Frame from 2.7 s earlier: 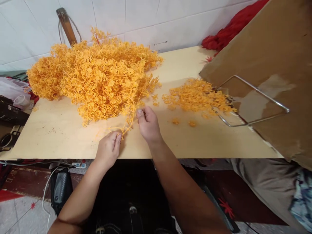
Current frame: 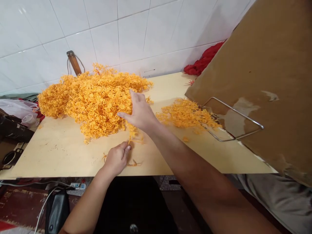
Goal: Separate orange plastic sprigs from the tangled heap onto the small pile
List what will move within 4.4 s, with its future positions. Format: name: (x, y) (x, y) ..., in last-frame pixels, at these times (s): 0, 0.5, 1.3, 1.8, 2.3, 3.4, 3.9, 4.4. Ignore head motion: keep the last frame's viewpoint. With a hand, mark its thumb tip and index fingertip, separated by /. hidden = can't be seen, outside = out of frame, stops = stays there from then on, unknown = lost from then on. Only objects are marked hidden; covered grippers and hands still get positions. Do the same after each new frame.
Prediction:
orange plastic sprig: hidden hidden (120, 136) (123, 134) hidden (130, 161) hidden hidden
branching orange plastic stem: hidden hidden (126, 125) (133, 123) (130, 127) (131, 130) (133, 133) (135, 129)
left hand: (130, 147)/(131, 152) (111, 121)/(116, 126) (114, 113)/(116, 117) (127, 120)/(129, 124) (126, 117)/(127, 121) (125, 120)/(124, 117) (129, 122)/(127, 120) (129, 121)/(128, 120)
right hand: (120, 113)/(128, 95) (115, 127)/(110, 124) (119, 148)/(115, 151) (119, 145)/(117, 147) (134, 163)/(128, 165) (130, 151)/(135, 159) (180, 121)/(179, 114) unknown

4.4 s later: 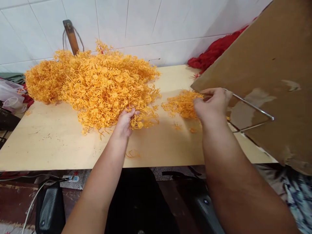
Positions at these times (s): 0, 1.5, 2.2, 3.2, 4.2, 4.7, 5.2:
small bunch of orange plastic sprigs: hidden (152, 160) hidden (147, 132) (147, 137) (139, 124) (158, 137)
branching orange plastic stem: (141, 117) (132, 116) (133, 120) (137, 117) (134, 120) (134, 114) (132, 114)
left hand: (135, 108)/(134, 108) (124, 106)/(122, 109) (128, 106)/(128, 105) (135, 107)/(132, 105) (130, 105)/(128, 104) (135, 104)/(131, 100) (127, 104)/(125, 102)

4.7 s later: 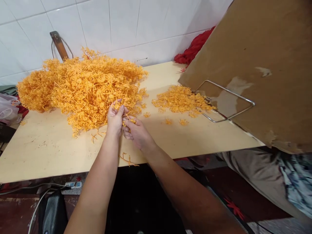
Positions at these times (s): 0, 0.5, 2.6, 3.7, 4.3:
small bunch of orange plastic sprigs: (130, 124) (147, 133) (105, 185) (136, 112) hidden
branching orange plastic stem: (124, 114) (123, 114) (123, 123) (126, 121) (124, 120)
left hand: (125, 105)/(121, 101) (117, 105)/(115, 103) (117, 110)/(116, 106) (126, 106)/(127, 107) (123, 108)/(118, 108)
right hand: (120, 117)/(125, 122) (134, 134)/(135, 139) (115, 173)/(115, 182) (130, 112)/(132, 116) (128, 131)/(132, 139)

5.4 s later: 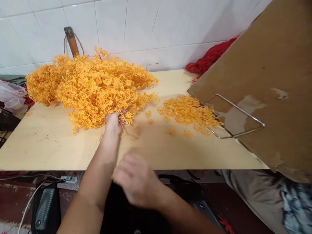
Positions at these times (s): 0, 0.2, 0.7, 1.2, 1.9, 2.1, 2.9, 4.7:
small bunch of orange plastic sprigs: (113, 177) (150, 123) hidden hidden (143, 125) (150, 123) (136, 154) (148, 123)
branching orange plastic stem: (127, 122) (132, 128) (133, 127) (126, 127) (129, 126) (131, 125) (131, 122) (132, 125)
left hand: (127, 114)/(126, 111) (133, 117)/(133, 113) (139, 120)/(137, 111) (128, 115)/(130, 111) (127, 114)/(132, 110) (131, 110)/(135, 108) (126, 109)/(123, 107) (134, 109)/(132, 113)
right hand: (127, 160)/(124, 165) (147, 132)/(144, 130) (138, 114)/(140, 118) (127, 145)/(127, 151) (132, 125)/(134, 129) (137, 122)/(140, 128) (133, 154)/(132, 159) (137, 123)/(143, 127)

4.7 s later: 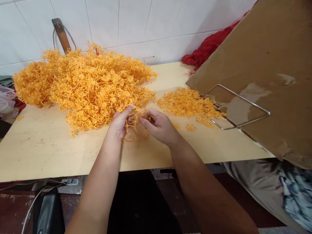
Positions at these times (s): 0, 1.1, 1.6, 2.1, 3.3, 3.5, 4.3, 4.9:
small bunch of orange plastic sprigs: (150, 119) (130, 147) (170, 123) hidden hidden hidden hidden hidden
branching orange plastic stem: (133, 122) (124, 125) (127, 123) (127, 123) (128, 119) (132, 118) (129, 115) (133, 111)
left hand: (133, 106)/(131, 110) (121, 110)/(119, 114) (120, 109)/(117, 116) (124, 108)/(121, 114) (123, 107)/(129, 104) (130, 104)/(138, 106) (129, 109)/(123, 105) (133, 108)/(127, 104)
right hand: (138, 120)/(145, 124) (135, 147)/(132, 150) (169, 125)/(163, 126) (192, 81)/(191, 84) (137, 110)/(145, 115) (137, 115)/(139, 117) (134, 148)/(130, 148) (136, 112)/(144, 120)

